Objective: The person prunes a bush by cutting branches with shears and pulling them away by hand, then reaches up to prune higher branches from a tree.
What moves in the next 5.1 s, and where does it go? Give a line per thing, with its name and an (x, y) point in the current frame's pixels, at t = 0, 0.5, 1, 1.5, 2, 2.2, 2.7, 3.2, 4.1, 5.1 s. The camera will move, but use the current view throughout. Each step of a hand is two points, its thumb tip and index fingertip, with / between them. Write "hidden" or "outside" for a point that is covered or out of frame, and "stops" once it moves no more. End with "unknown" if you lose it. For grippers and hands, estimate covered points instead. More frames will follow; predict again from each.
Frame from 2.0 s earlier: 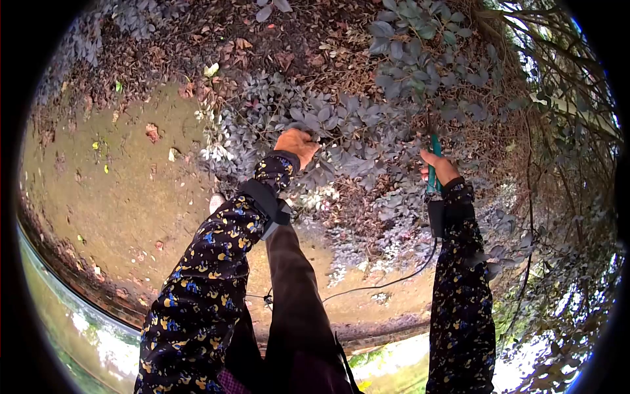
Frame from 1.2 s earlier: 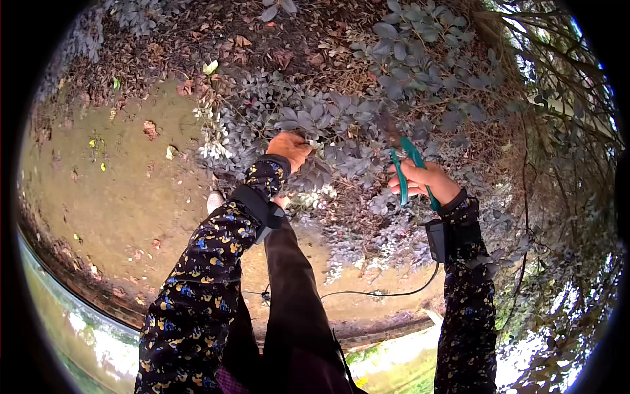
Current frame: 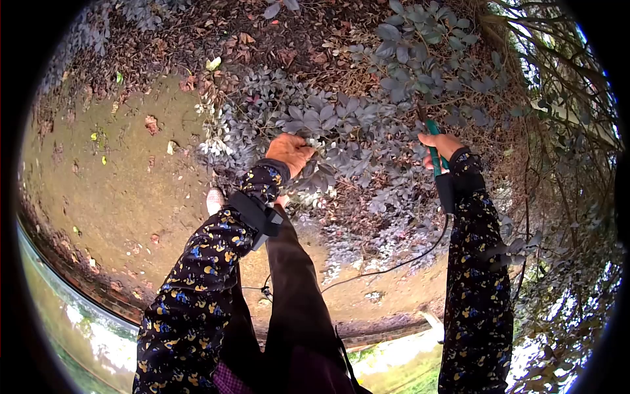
teal-handled pruning shears: (431, 128) (427, 127) (325, 221) (268, 262) (270, 282) (305, 276) (431, 235) (434, 221) (447, 173) (322, 265)
leafy purple-grey branch: (337, 124) (348, 143) (301, 163) (312, 171) stops
small dark leafy sprig: hidden hidden hidden hidden hidden hidden (406, 204) (417, 199) (409, 174) (297, 190)
left hand: (310, 147)/(306, 152) (321, 161)/(317, 165) (267, 172)/(265, 165) (239, 228)/(245, 224) (215, 267)/(219, 264) (224, 246)/(228, 242) (388, 208)/(384, 185) (414, 199)/(411, 199) (398, 176)/(400, 184) (285, 195)/(283, 201)
right hand: (420, 129)/(425, 145) (413, 129)/(417, 141) (321, 230)/(320, 241) (264, 289)/(256, 280) (259, 285)/(258, 292) (295, 282)/(293, 287) (419, 241)/(417, 246) (424, 232)/(425, 236) (436, 185)/(441, 193) (315, 276)/(316, 286)

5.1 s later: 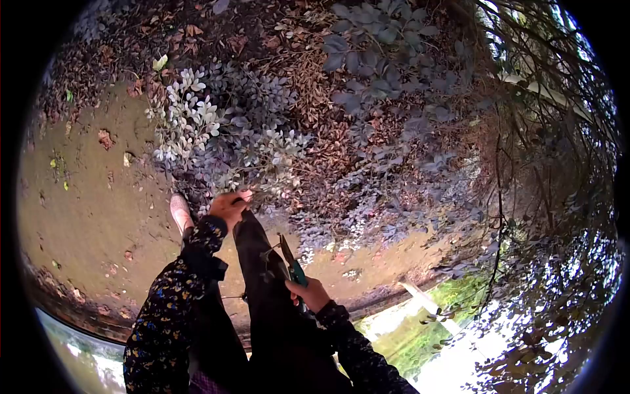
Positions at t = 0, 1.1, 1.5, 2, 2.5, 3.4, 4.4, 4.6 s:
teal-handled pruning shears: (294, 266) (298, 261) (430, 160) (461, 131) (395, 187) (301, 302) (324, 287) (345, 276)
leafy blue-green branch: (377, 54) (377, 54) (377, 54) (400, 48) (376, 62) (95, 267) (153, 316) hidden
left hand: (246, 199)/(245, 205) (232, 174)/(226, 155) (398, 77)/(356, 50) (401, 112)/(397, 119) (334, 130)/(330, 138) (107, 283)/(110, 286) (194, 368)/(187, 350) outside
right hand: (290, 279)/(293, 288) (287, 271)/(285, 276) (412, 175)/(397, 173) (448, 135)/(433, 141) (378, 202)/(363, 217) (289, 301)/(282, 308) (322, 283)/(313, 281) (341, 273)/(333, 271)

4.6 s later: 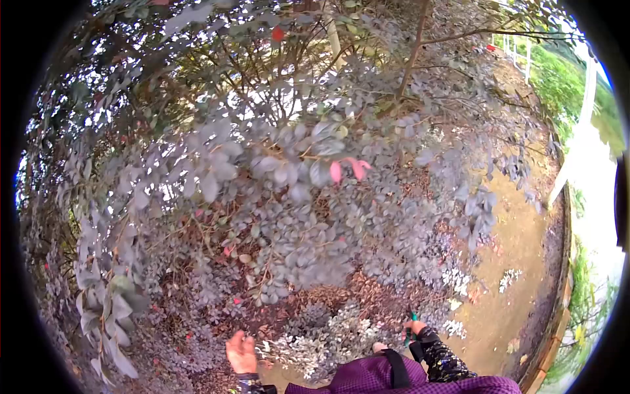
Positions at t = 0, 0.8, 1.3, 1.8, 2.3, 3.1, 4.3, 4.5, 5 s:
teal-handled pruning shears: (412, 317) (385, 283) (346, 234) (320, 216) (318, 214) (318, 217) (394, 323) (411, 334) (417, 335)
leafy grey-green branch: (310, 251) (326, 246) (311, 253) (309, 255) (310, 257) (314, 267) hidden hidden hidden
left hand: (243, 337)/(241, 333) (305, 267)/(295, 262) (291, 271)/(293, 276) (299, 273)/(298, 276) (293, 277)/(295, 280) (299, 285)/(300, 288) (361, 264)/(360, 255) (386, 217)/(390, 203) (376, 222)/(377, 219)
right hand: (405, 320)/(403, 324) (397, 305)/(374, 299) (348, 257)/(347, 251) (316, 227)/(329, 233) (309, 225)/(325, 230) (315, 226)/(326, 238) (394, 333)/(396, 330) (406, 341)/(417, 346) (411, 342)/(418, 348)

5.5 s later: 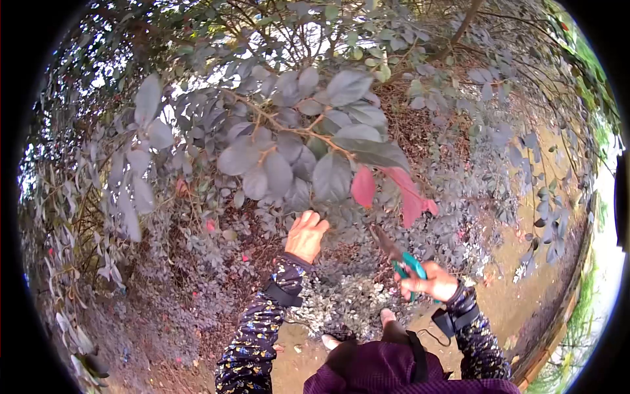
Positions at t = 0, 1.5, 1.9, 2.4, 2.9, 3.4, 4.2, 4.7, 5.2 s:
teal-handled pruning shears: (404, 259) hidden (340, 232) (421, 317) (419, 322) (423, 318) (425, 317) (416, 235) (381, 212)
leafy purple-grey branch: (330, 212) (323, 216) (328, 254) (334, 316) (366, 294) (366, 294) hidden hidden hidden
grey-green leafy sprig: hidden hidden hidden hidden hidden hidden (429, 225) (393, 260) (361, 257)
left hand: (319, 231)/(324, 225) (313, 237)/(318, 231) (317, 277)/(317, 276) (321, 330)/(320, 327) (345, 313)/(347, 304) (364, 318)/(366, 313) (444, 237)/(441, 246) (384, 243)/(390, 248) (344, 247)/(350, 254)
right hand: (404, 281)/(400, 280) (329, 168)/(342, 167) (341, 245)/(356, 246) (413, 325)/(423, 328) (412, 331)/(417, 333) (416, 323)/(416, 327) (418, 323)/(422, 328) (420, 246)/(408, 247) (380, 214)/(363, 219)

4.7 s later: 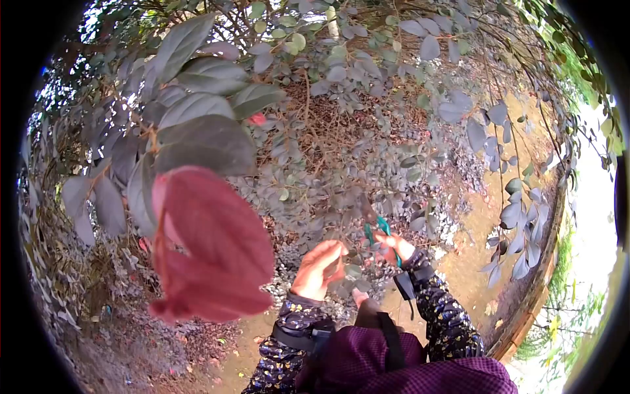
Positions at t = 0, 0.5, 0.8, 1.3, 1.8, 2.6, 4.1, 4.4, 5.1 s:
teal-handled pruning shears: (375, 223) (333, 201) (327, 216) (323, 210) (336, 205) (361, 197) hidden (348, 205) (332, 198)
grey-green leafy sprig: (349, 261) (313, 260) (314, 260) (319, 260) (299, 252) hidden hidden hidden hidden
forked woody branch with leaves: hidden hidden hidden hidden hidden hidden (351, 174) (328, 192) (295, 186)
left hand: (336, 243)/(345, 248) (292, 252)/(300, 259) (293, 248)/(301, 254) (292, 253)/(301, 259) (265, 245)/(268, 243) (296, 249)/(300, 248) (323, 252)/(324, 241) (326, 233)/(304, 205) (287, 173)/(291, 180)
right hand: (381, 234)/(368, 235) (332, 204)/(314, 211) (330, 200)/(314, 208) (330, 197)/(316, 207) (340, 217)/(331, 220) (357, 196)/(353, 200) (337, 220)/(331, 211) (336, 217)/(330, 213) (335, 221)/(320, 211)

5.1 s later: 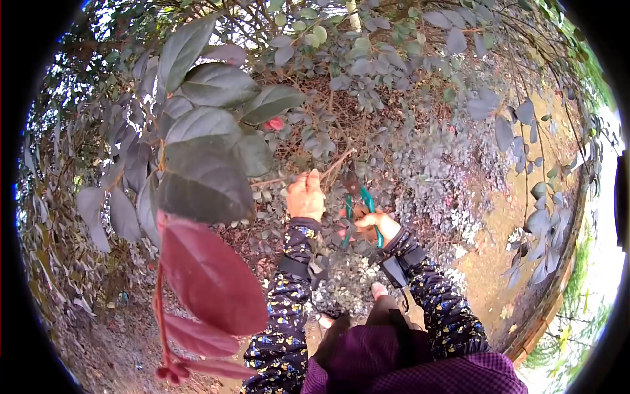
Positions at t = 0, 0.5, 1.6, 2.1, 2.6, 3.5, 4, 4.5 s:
teal-handled pruning shears: (357, 195) (366, 193) hidden (414, 313) (423, 323) (459, 314) (462, 337) (501, 277)
forked woody branch with leaves: (320, 182) (326, 190) (307, 274) (292, 267) hidden hidden hidden hidden
left hand: (312, 169)/(316, 176) (311, 182)/(318, 189) (298, 282)/(305, 288) (277, 275)/(289, 270) (292, 270)/(300, 264) (294, 311)/(324, 291) outside (613, 198)/(615, 160)
right hand: (359, 219)/(345, 208) (364, 210)/(351, 207) (417, 287)/(419, 290) (409, 331)/(408, 324) (412, 333)/(413, 331) (449, 319)/(448, 324) (454, 347)/(453, 347) (495, 288)/(492, 290)

